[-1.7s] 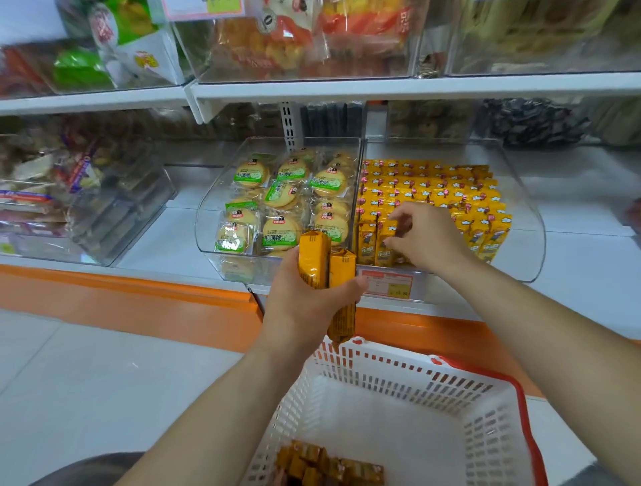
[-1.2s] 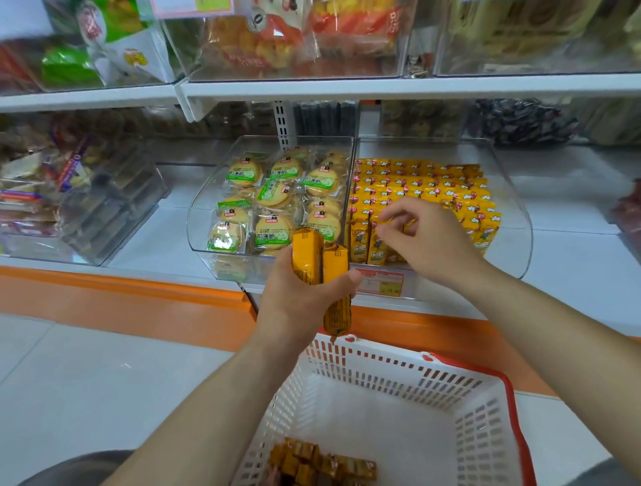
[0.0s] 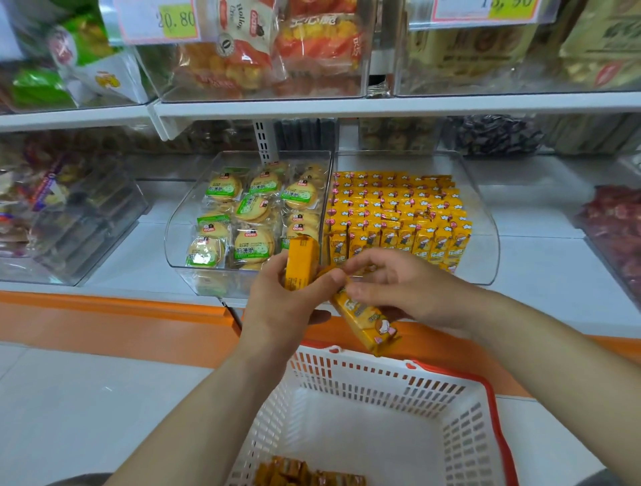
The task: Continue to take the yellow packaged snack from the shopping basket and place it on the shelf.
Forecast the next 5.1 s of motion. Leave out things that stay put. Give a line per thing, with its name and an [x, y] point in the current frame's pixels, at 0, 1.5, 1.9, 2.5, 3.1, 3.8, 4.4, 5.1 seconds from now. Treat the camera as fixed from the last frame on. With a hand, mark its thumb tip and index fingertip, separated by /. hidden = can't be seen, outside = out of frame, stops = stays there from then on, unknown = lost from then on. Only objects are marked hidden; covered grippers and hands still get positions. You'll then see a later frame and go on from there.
yellow snack packet: [363, 317] hidden hidden hidden [377, 256] stops
yellow snack packet: [301, 266] [354, 281] [374, 274] [361, 277] [398, 253] stops
left hand: [341, 268]/[326, 263] [344, 265]/[355, 263] [365, 270]/[366, 265] [357, 259]/[337, 243] [350, 281]/[318, 261] [350, 310]/[341, 296] [329, 473]/[323, 440] [327, 445]/[326, 434]
right hand: [348, 292]/[338, 269] [361, 258]/[352, 232] [386, 228]/[378, 251] [364, 280]/[376, 274] [398, 248]/[402, 232] [396, 279]/[399, 263] [350, 476]/[356, 449] [345, 482]/[352, 467]

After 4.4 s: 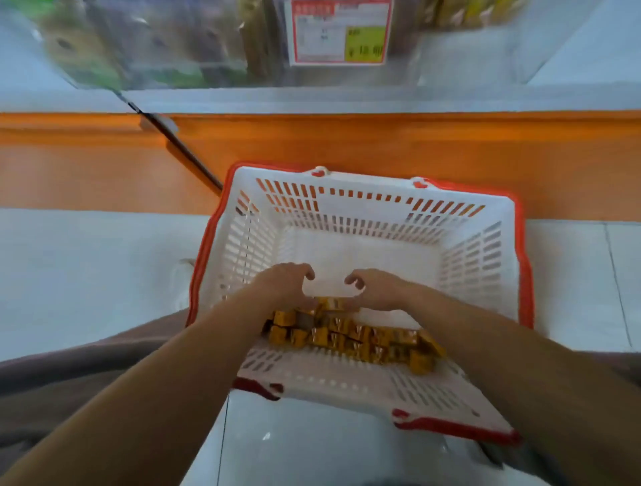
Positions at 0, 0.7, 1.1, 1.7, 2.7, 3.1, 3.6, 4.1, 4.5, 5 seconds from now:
yellow snack packet: hidden [335, 302] [340, 303] [344, 284] [403, 247] [548, 28] outside outside outside outside
yellow snack packet: hidden hidden hidden [338, 302] [378, 158] outside outside outside outside outside
yellow snack packet: hidden hidden hidden hidden [340, 124] outside outside outside outside outside
yellow snack packet: hidden [309, 278] [308, 280] [312, 266] [293, 233] [293, 122] [312, 122] [299, 60] outside [257, 13]
left hand: [317, 304]/[311, 277] [315, 281]/[314, 271] [323, 302]/[314, 268] [330, 283]/[313, 260] [384, 175]/[390, 157] outside outside outside outside outside
right hand: [339, 304]/[346, 282] [335, 309]/[343, 297] [331, 310]/[333, 299] [339, 287]/[340, 279] [388, 154]/[376, 119] outside outside outside outside outside

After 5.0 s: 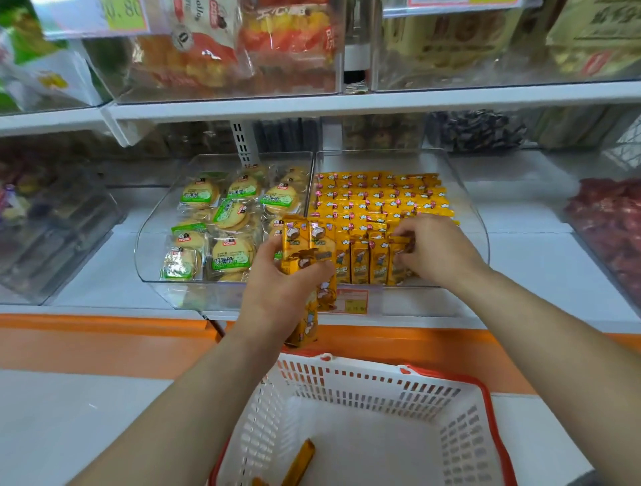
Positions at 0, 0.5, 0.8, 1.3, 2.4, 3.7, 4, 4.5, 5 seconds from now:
yellow snack packet: [324, 261] [337, 268] [363, 280] [375, 252] [428, 248] hidden hidden hidden [426, 266]
yellow snack packet: [295, 246] [311, 252] [339, 258] [322, 250] [340, 259] [381, 274] [370, 295] [431, 251] [451, 252]
yellow snack packet: [302, 306] [313, 311] [333, 325] [328, 307] [337, 319] [339, 306] [327, 297] [341, 310] [357, 320]
left hand: [333, 264]/[309, 237] [346, 269]/[322, 244] [376, 289]/[356, 255] [352, 266]/[340, 252] [367, 287]/[348, 258] [354, 263]/[354, 267] [336, 253]/[333, 258] [357, 264]/[351, 260] [373, 270]/[366, 267]
right hand: [395, 256]/[392, 235] [396, 239]/[399, 223] [371, 249]/[361, 229] [392, 253]/[396, 246] [428, 242]/[430, 221] [393, 265]/[401, 257] [378, 313]/[360, 270] [422, 239]/[430, 209] [451, 248]/[448, 222]

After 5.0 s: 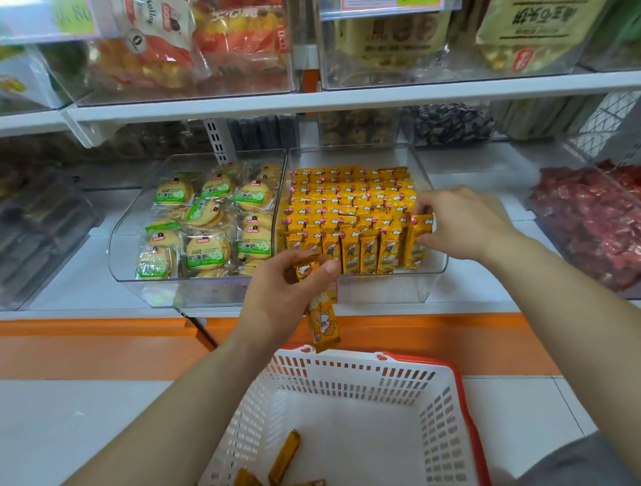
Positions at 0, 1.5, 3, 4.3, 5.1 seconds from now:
yellow snack packet: [417, 240] [407, 256] stops
yellow snack packet: [319, 306] [406, 233] [402, 247] [420, 255] [420, 255]
left hand: [332, 258]/[329, 256] [393, 261]/[380, 248] [380, 239]/[375, 223] [421, 238]/[406, 186] [305, 450]/[290, 415]
right hand: [416, 236]/[413, 212] [411, 215]/[409, 191] [394, 238]/[391, 217] [426, 242]/[439, 182] [339, 482]/[346, 465]

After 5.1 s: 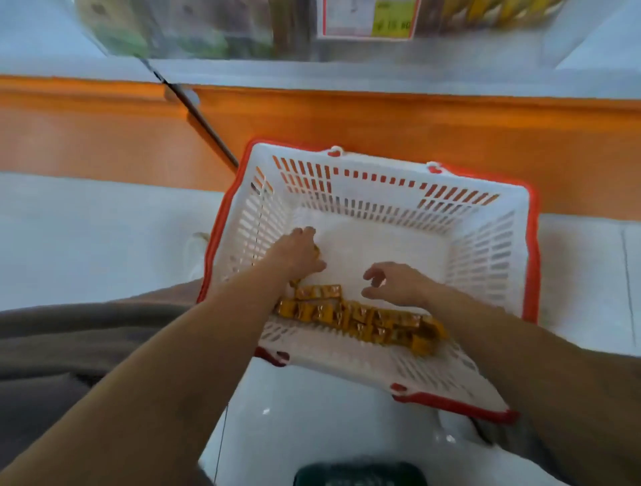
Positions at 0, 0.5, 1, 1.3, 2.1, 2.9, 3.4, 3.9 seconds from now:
yellow snack packet: [306, 263] [325, 287] [324, 292] [319, 235] outside outside outside outside
yellow snack packet: [319, 293] [318, 298] [321, 304] [333, 243] outside hidden outside outside
yellow snack packet: hidden [358, 317] [364, 287] [375, 249] outside outside outside outside
yellow snack packet: hidden hidden [389, 304] [382, 269] [397, 95] outside outside outside
left hand: [324, 265]/[310, 234] [333, 290]/[328, 283] [325, 308]/[320, 289] [344, 229]/[329, 226] [410, 54]/[344, 22] outside outside outside
right hand: [357, 292]/[364, 281] [354, 325]/[365, 309] [366, 293]/[368, 279] [375, 244]/[368, 247] [449, 10]/[403, 13] outside outside outside

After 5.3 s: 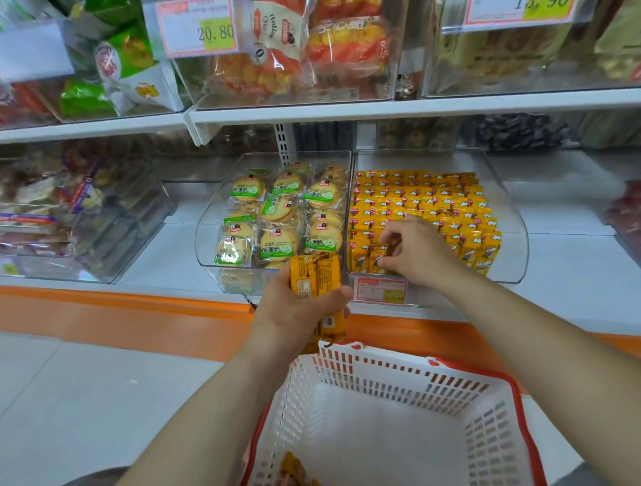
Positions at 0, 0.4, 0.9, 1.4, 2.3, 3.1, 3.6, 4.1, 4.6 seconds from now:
yellow snack packet: [304, 296] [332, 305] [342, 309] [348, 304] [327, 290] [337, 300] [342, 299] [394, 302] [403, 291]
yellow snack packet: [330, 293] [359, 295] [386, 289] [395, 304] [375, 272] [408, 252] [403, 259] hidden hidden
left hand: [350, 283]/[336, 274] [359, 291]/[359, 274] [370, 289]/[372, 277] [379, 293]/[377, 298] [347, 266]/[351, 261] [356, 280]/[339, 266] [359, 282]/[350, 271] [417, 317]/[394, 287] [416, 308]/[391, 284]
right hand: [375, 262]/[378, 245] [374, 248]/[363, 242] [401, 274]/[384, 246] [391, 267]/[389, 267] [386, 302]/[389, 270] [403, 251]/[407, 229] [400, 261]/[407, 231] [391, 273]/[394, 274] [416, 267]/[406, 258]

